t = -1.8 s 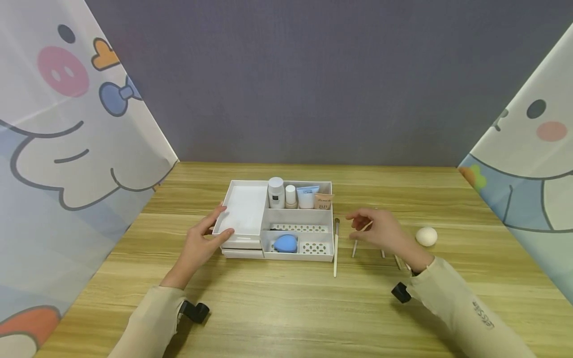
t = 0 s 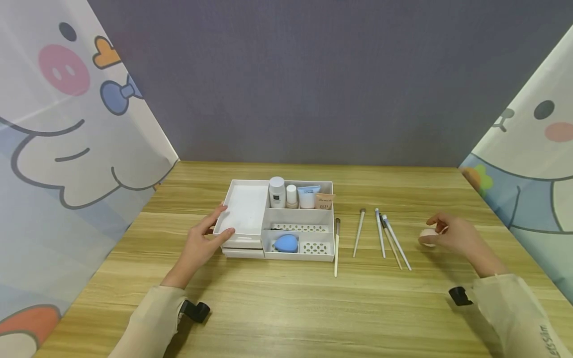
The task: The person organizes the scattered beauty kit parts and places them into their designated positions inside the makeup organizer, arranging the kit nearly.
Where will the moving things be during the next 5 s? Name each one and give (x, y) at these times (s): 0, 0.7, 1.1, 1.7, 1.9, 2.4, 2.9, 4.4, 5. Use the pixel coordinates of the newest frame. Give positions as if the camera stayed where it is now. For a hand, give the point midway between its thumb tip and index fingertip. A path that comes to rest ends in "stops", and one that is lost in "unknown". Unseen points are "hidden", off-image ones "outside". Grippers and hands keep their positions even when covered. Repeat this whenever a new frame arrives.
cream makeup sponge: (429, 237) (441, 238) (442, 239) (423, 233) (416, 230) (399, 224) (383, 224) (345, 233) (330, 237)
right hand: (431, 236) (447, 245) (451, 246) (433, 239) (424, 236) (406, 230) (389, 230) (351, 242) (335, 246)

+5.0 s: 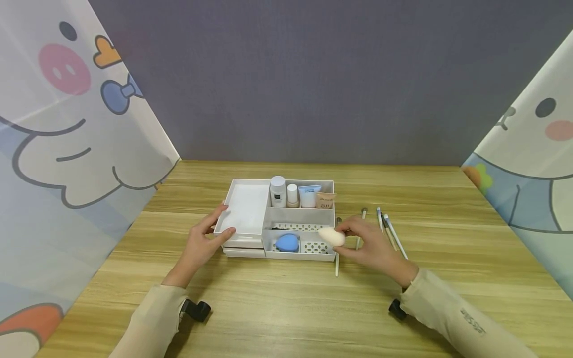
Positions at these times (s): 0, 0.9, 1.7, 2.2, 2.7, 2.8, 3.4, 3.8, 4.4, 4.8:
cream makeup sponge: (331, 237) (314, 243) stops
cream brush with dark bristles: (338, 255) (338, 255) (338, 255) (338, 255) (338, 255) (338, 255) (338, 255) (338, 255) (340, 248) (351, 249)
right hand: (336, 246) (316, 251) (316, 254) (320, 250) (339, 236) (341, 235) (345, 233) (342, 234) (343, 244) (348, 247)

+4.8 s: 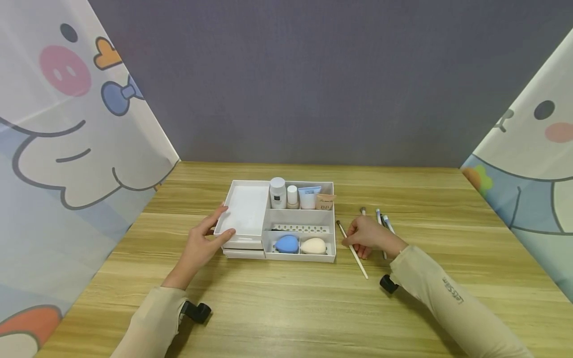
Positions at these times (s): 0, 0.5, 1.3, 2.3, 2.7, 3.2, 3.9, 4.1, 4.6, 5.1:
cream brush with dark bristles: (352, 249) (352, 249) (353, 245) (357, 237) (357, 230) (353, 225) (338, 217) (330, 214) (304, 207) (278, 198)
right hand: (348, 248) (350, 246) (351, 241) (356, 230) (356, 223) (353, 218) (337, 209) (329, 206) (302, 197) (274, 188)

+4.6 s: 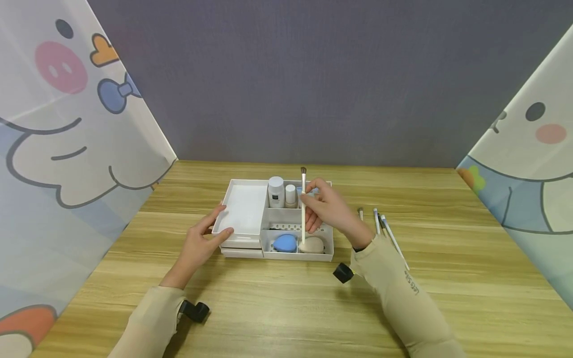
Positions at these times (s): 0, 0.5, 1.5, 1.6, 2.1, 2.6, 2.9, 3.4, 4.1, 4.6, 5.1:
cream brush with dark bristles: (304, 206) (276, 197) (236, 197) (236, 199) (233, 206) stops
white brush with tan bristles: (362, 217) (362, 217) (362, 217) (362, 217) (362, 217) (362, 217) (362, 217) (362, 217) (362, 217) (366, 234) (366, 234)
right hand: (300, 197) (273, 187) (230, 193) (228, 198) (227, 205) (232, 192) (242, 188) (274, 192) (346, 195) (364, 214) (364, 225)

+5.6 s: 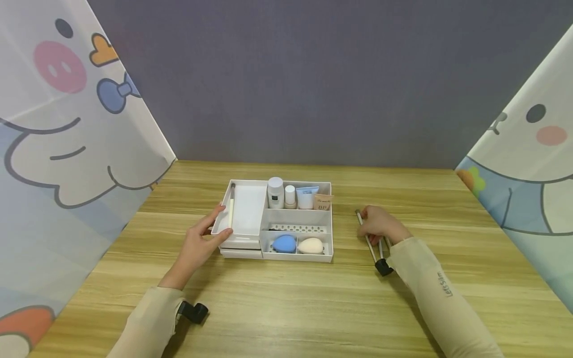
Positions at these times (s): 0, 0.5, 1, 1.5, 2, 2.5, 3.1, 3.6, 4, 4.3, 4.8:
white brush with tan bristles: (367, 237) (361, 233) (351, 220) (337, 210) (312, 204) (280, 194) (250, 198) (238, 199) (236, 205) stops
right hand: (363, 228) (359, 220) (352, 209) (338, 197) (312, 190) (281, 181) (248, 186) (235, 192) (233, 201) stops

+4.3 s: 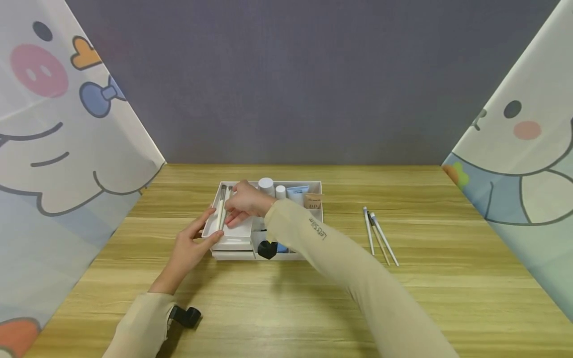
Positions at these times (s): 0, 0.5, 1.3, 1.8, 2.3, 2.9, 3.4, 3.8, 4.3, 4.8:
right hand: (227, 201) (223, 199) (242, 195) (270, 205) (305, 218) (350, 227) (369, 229) (367, 235) (366, 237) (364, 243)

